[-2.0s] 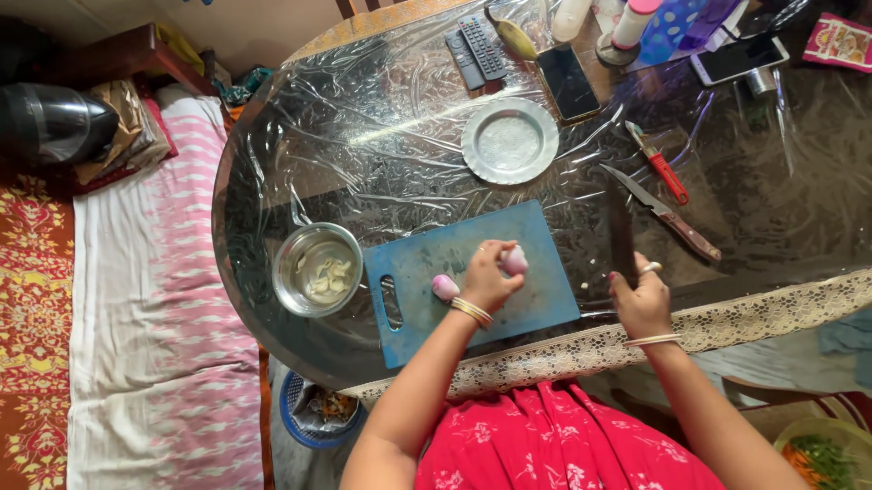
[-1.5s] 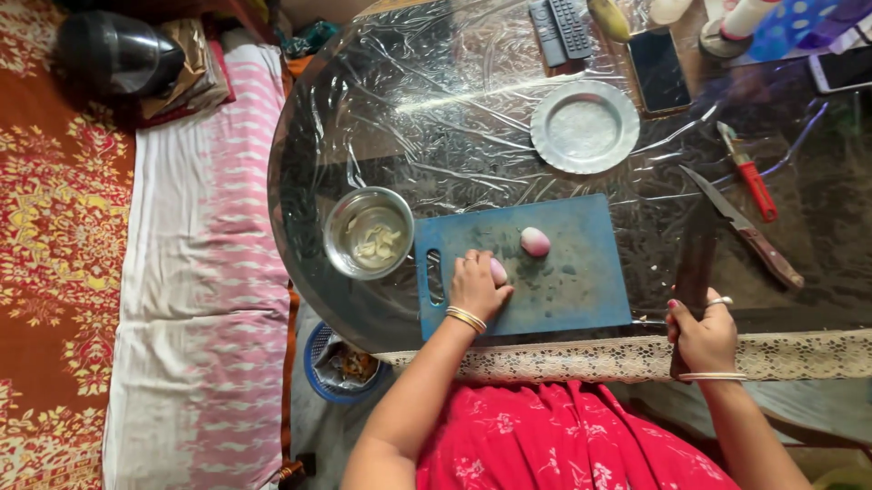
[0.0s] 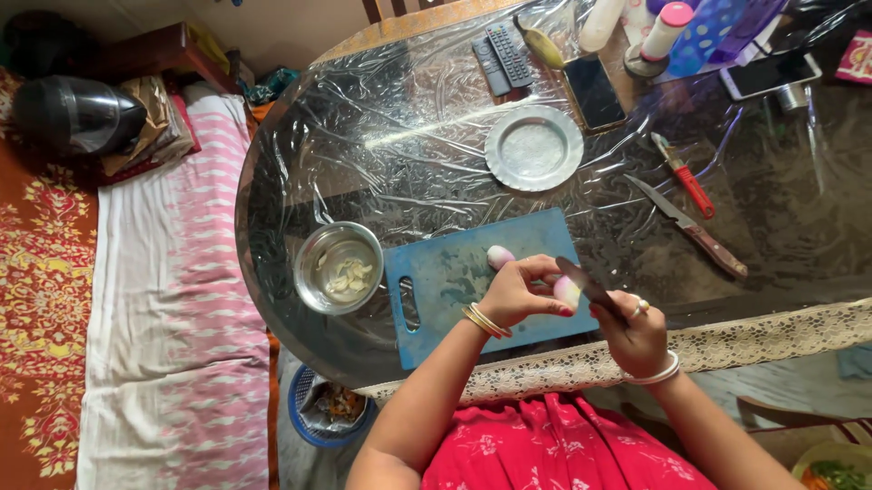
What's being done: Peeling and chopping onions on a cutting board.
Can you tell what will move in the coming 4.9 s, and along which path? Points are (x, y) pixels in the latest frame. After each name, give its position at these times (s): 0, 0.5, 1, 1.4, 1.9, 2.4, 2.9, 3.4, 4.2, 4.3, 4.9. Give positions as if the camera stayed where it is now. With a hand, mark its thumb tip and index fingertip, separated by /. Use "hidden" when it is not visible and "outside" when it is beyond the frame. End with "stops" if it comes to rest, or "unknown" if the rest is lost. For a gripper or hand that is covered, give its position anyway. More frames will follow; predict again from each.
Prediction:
large dark-bladed knife: (599, 297) (627, 300) (628, 278) (597, 304) (497, 318) (491, 313) (498, 327) (505, 321) (479, 311) (477, 309) (508, 325)
peeled pink onion: (567, 290) (602, 284) (567, 284) (457, 302) (451, 301) (448, 306) (452, 305) (456, 303) (455, 298) stops
left hand: (566, 311)/(569, 281) (603, 310)/(610, 268) (574, 304)/(568, 266) (471, 314)/(460, 288) (459, 311)/(450, 289) (460, 311)/(453, 295) (461, 301)/(464, 297) (462, 308)/(458, 295) (457, 307)/(463, 292) (457, 306)/(460, 297) (458, 303)/(456, 286)
right hand: (594, 306)/(594, 299) (620, 296)/(619, 287) (622, 289)/(626, 282) (597, 319)/(599, 304) (502, 326)/(508, 315) (493, 317)/(498, 306) (502, 336)/(501, 322) (508, 332)/(514, 321) (480, 321)/(484, 306) (480, 321)/(483, 307) (513, 337)/(519, 327)

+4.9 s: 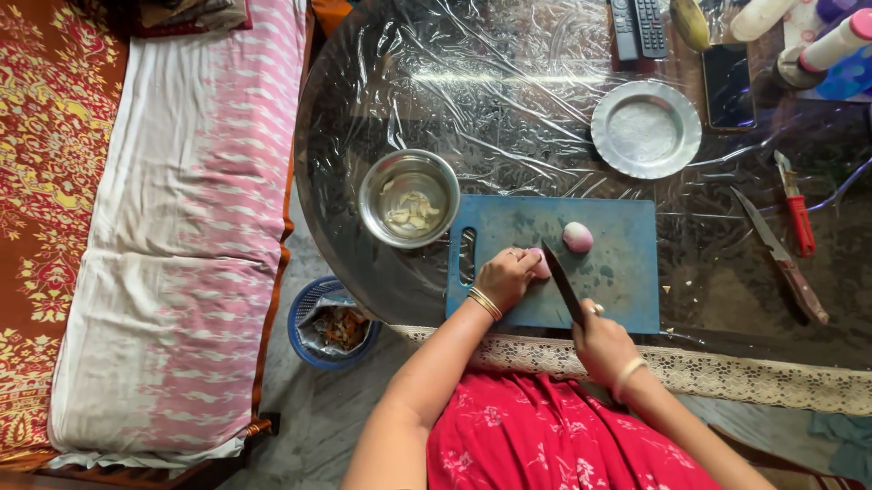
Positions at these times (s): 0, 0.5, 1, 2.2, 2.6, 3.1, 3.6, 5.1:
large dark-bladed knife: (575, 309) (562, 293) (547, 289) (548, 289) (543, 288) (606, 361) (580, 301) (558, 279)
left hand: (533, 273)/(539, 257) (533, 270)/(537, 257) (535, 272)/(544, 265) (531, 271)/(532, 266) (529, 270)/(538, 263) (527, 270)/(543, 247) (527, 279)/(519, 250) (535, 265)/(531, 256)
right hand: (578, 322)/(585, 314) (564, 304)/(569, 292) (554, 302)/(557, 287) (554, 299)/(557, 287) (548, 301)/(555, 286) (605, 380)/(608, 359) (581, 309)/(585, 302) (558, 286)/(562, 280)

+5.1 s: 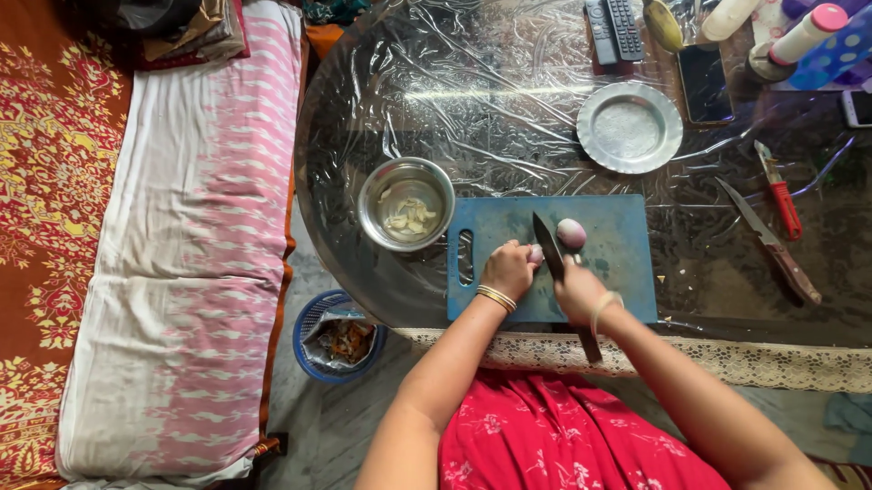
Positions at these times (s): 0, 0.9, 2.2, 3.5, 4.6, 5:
large dark-bladed knife: (560, 276) (560, 267) (563, 315) (562, 271) (565, 285) (565, 263)
right hand: (561, 283)/(564, 277) (561, 271)/(565, 263) (563, 315)/(569, 303) (563, 282)/(568, 273) (563, 290)/(574, 278) (567, 266)/(569, 253)

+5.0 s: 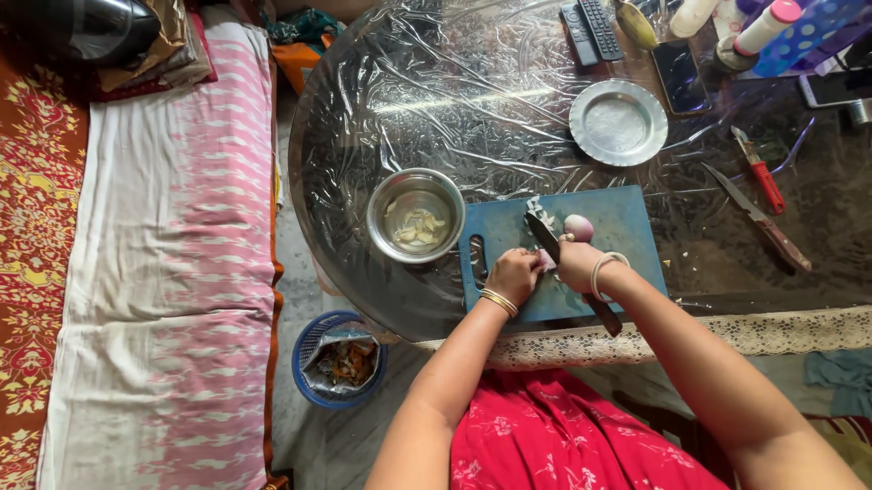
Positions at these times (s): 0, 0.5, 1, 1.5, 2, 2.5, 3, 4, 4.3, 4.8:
large dark-bladed knife: (564, 263) (560, 293) (571, 286) (567, 283) (580, 317) (566, 288) (580, 309) (575, 298) (565, 289) (558, 290)
right hand: (566, 266)/(566, 253) (559, 295)/(567, 282) (573, 292)/(580, 281) (570, 291)/(575, 279) (581, 322)/(589, 310) (569, 296)/(574, 282) (581, 317)/(588, 307) (575, 309)/(584, 298) (569, 300)/(575, 291) (563, 297)/(565, 284)

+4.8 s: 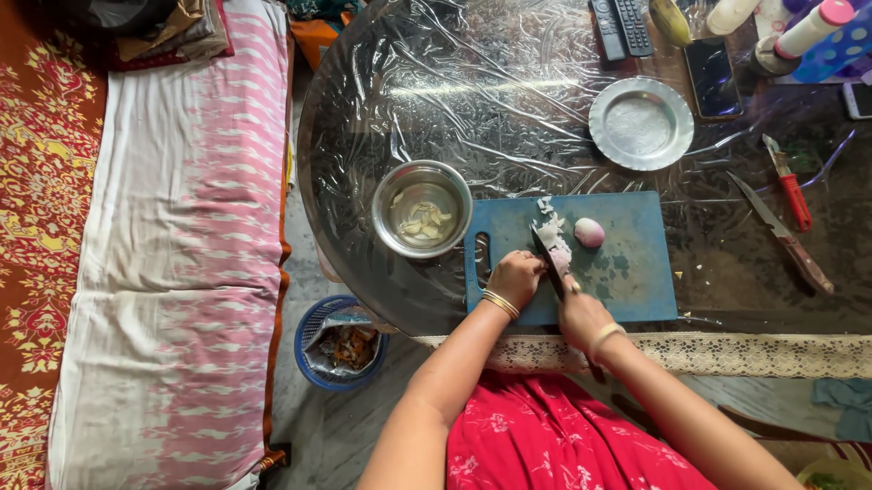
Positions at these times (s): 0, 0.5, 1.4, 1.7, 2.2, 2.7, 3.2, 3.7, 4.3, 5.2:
large dark-bladed knife: (561, 293) (566, 295) (560, 292) (557, 287) (557, 288) (555, 276) (548, 273) (548, 275) (579, 298) (613, 305)
peeled pink onion: (556, 255) (556, 254) (555, 254) (555, 253) (555, 254) (555, 251) (557, 253) (557, 252) (571, 258) (577, 267)
left hand: (544, 270)/(543, 268) (541, 266)/(542, 268) (536, 267)/(541, 269) (533, 266)/(539, 268) (534, 265)/(535, 266) (535, 268)/(536, 267) (529, 263)/(531, 262) (531, 264)/(529, 255) (525, 274)/(528, 271) (610, 347)/(622, 294)
right hand: (566, 300)/(569, 287) (567, 304)/(574, 295) (565, 301)/(569, 290) (566, 294)/(566, 281) (560, 296)/(565, 286) (559, 279)/(561, 269) (557, 276)/(556, 268) (553, 281)/(555, 271) (579, 307)/(587, 296) (615, 321)/(643, 309)

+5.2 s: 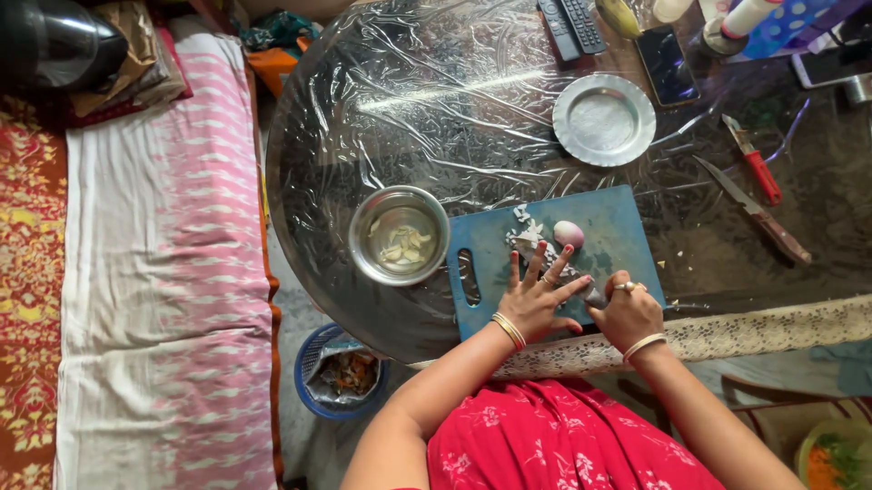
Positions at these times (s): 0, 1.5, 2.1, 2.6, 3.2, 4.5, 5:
large dark-bladed knife: (583, 287) (579, 319) (598, 314) (610, 304) (526, 300) (556, 310) (534, 295)
peeled pink onion: (542, 255) (530, 258) (532, 258) (528, 260) (506, 262) stops
peeled pink onion: (568, 235) (491, 281) (496, 287) (499, 291) (487, 287) (501, 280) (502, 282)
left hand: (582, 330)/(588, 276) (503, 290)/(492, 261) (529, 284)/(550, 250) (515, 247)/(514, 247) (494, 295)/(486, 277) (507, 292)/(502, 279) (505, 287)/(502, 274)
right hand: (587, 303)/(612, 289) (585, 334)/(581, 321) (597, 318)/(594, 312) (609, 317)/(607, 315) (535, 309)/(536, 300) (565, 326)/(572, 317) (546, 308)/(547, 300)

